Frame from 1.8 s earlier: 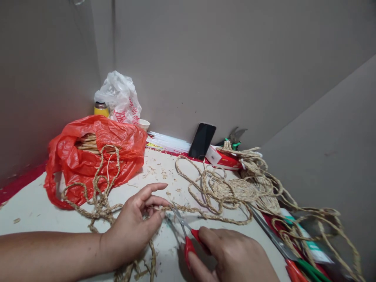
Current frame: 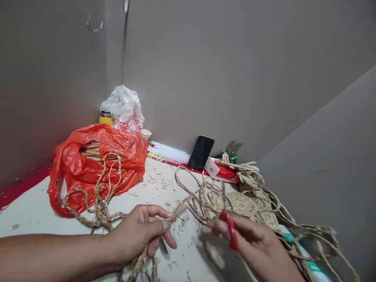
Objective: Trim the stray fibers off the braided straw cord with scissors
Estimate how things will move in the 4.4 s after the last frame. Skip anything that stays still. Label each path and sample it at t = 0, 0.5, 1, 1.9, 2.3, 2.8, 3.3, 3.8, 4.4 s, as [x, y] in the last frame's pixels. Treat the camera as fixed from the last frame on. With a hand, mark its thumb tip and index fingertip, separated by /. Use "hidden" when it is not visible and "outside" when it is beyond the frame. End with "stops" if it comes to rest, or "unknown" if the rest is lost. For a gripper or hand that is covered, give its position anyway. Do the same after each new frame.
small red-handled scissors: [227, 218] [193, 241] [187, 243] [186, 245] [187, 245] [186, 249] [185, 251] [192, 244] [192, 239]
long braided straw cord: [172, 215] [169, 215] [168, 216] [169, 218] stops
right hand: [212, 225]/[213, 235] [202, 255]/[209, 261] [197, 259]/[203, 264] [193, 258]/[201, 267] [194, 254]/[202, 274] [199, 266]/[206, 272] [197, 265]/[203, 279] [197, 255]/[212, 274] [200, 254]/[201, 251]

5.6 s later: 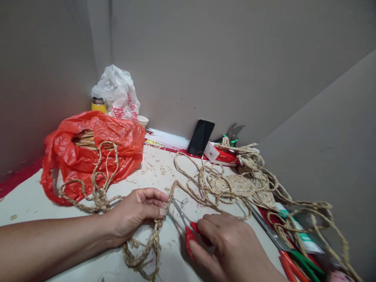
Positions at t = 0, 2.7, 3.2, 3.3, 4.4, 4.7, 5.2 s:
small red-handled scissors: [187, 225] [243, 200] [222, 197] [217, 198] [196, 219] [196, 224] [195, 228]
long braided straw cord: [166, 206] [210, 217] [205, 227] [200, 228] [179, 204] stops
left hand: [169, 215]/[168, 202] [199, 251]/[195, 224] [208, 247]/[193, 235] [205, 250]/[192, 236] [181, 206]/[178, 207] [180, 207]/[180, 208] [181, 207]/[178, 213]
right hand: [195, 236]/[205, 248] [232, 197]/[225, 208] [212, 197]/[215, 212] [207, 199]/[209, 212] [205, 234]/[214, 239] [202, 237]/[215, 244] [204, 240]/[218, 253]

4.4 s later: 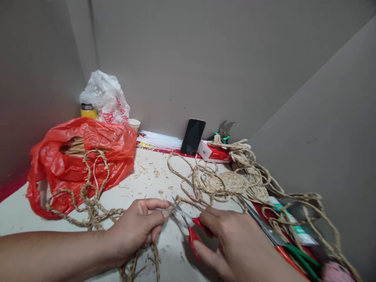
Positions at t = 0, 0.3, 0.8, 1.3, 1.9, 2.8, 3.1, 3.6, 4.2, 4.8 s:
small red-handled scissors: [190, 222] [190, 227] [190, 232] [193, 217] [205, 195] [221, 189] [214, 187] [213, 191] [191, 226] [188, 232]
long braided straw cord: [171, 208] [171, 210] [169, 210] [168, 210] [177, 212] [181, 210] [178, 208] [173, 203] [170, 205] [169, 209]
left hand: [172, 211]/[172, 211] [172, 212]/[173, 212] [172, 212]/[170, 218] [168, 216]/[175, 211] [178, 220]/[174, 213] [174, 216]/[172, 216] [171, 215]/[169, 217] [169, 208]/[169, 207] [168, 207]/[167, 206] [169, 211]/[166, 208]
right hand: [200, 237]/[208, 242] [197, 241]/[210, 247] [199, 244]/[213, 256] [194, 228]/[213, 249] [198, 200]/[184, 206] [210, 192]/[197, 194] [205, 191]/[192, 193] [200, 197]/[195, 201] [201, 238]/[210, 244] [196, 243]/[209, 255]

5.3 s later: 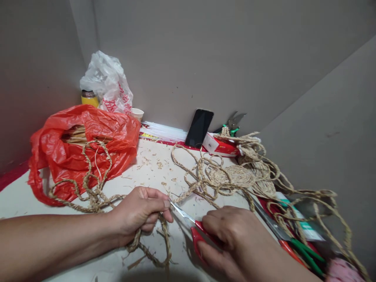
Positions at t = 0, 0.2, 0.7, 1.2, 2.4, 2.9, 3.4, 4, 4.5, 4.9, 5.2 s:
small red-handled scissors: [193, 225] [193, 224] [192, 224] [193, 223] [196, 214] [207, 194] [212, 196] [223, 184] [192, 215] stops
long braided straw cord: [172, 202] [172, 202] [171, 205] [172, 205] [174, 202] [179, 204] [179, 208] [177, 198] [172, 194] [172, 195] [171, 197]
left hand: [173, 204]/[171, 205] [173, 203]/[169, 207] [172, 206]/[167, 209] [171, 208]/[167, 213] [173, 205]/[171, 205] [177, 210]/[176, 208] [177, 214]/[181, 211] [175, 202]/[173, 204] [172, 196]/[171, 195] [172, 198]/[170, 197] [171, 198]/[170, 198]
right hand: [203, 239]/[222, 252] [202, 237]/[221, 252] [205, 242]/[223, 247] [206, 240]/[225, 240] [193, 228]/[216, 241] [206, 204]/[189, 208] [204, 207]/[188, 203] [212, 191]/[197, 196] [201, 228]/[211, 234] [195, 226]/[208, 235] [196, 227]/[210, 242]

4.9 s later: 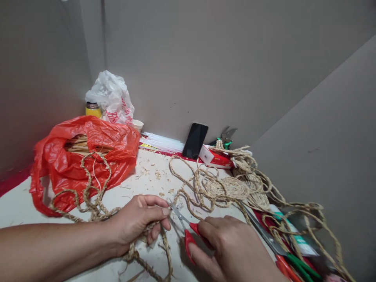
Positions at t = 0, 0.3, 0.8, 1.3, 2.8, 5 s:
small red-handled scissors: [187, 228] [187, 228] [192, 221] [189, 222] [195, 196] hidden
long braided straw cord: [171, 206] [170, 208] [168, 205] [168, 207] [175, 203] [180, 183]
left hand: [171, 209]/[168, 208] [170, 209]/[169, 209] [169, 210]/[172, 204] [168, 209]/[173, 203] [173, 230]/[179, 195] [29, 100]/[53, 106]
right hand: [193, 239]/[206, 249] [194, 240]/[209, 257] [197, 233]/[207, 240] [195, 234]/[209, 249] [186, 195]/[187, 201] unknown

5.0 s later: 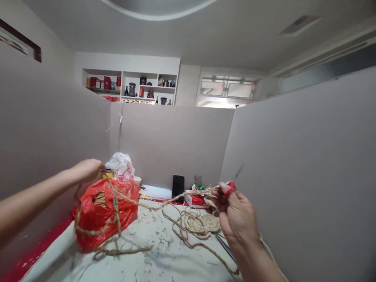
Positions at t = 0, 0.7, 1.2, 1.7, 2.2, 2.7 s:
small red-handled scissors: [232, 184] [193, 206] [185, 214] [181, 225] [184, 226] [182, 242]
long braided straw cord: [161, 206] [180, 219] [175, 227] [171, 238] [168, 232] [160, 226]
left hand: [100, 176]/[105, 176] [183, 229]/[181, 219] [175, 233]/[175, 238] [170, 237]/[173, 240] [168, 231]/[165, 234] [161, 227]/[161, 226]
right hand: [220, 184]/[225, 186] [186, 207]/[186, 213] [179, 216]/[182, 226] [175, 229]/[179, 240] [177, 229]/[182, 243] [184, 249]/[190, 253]

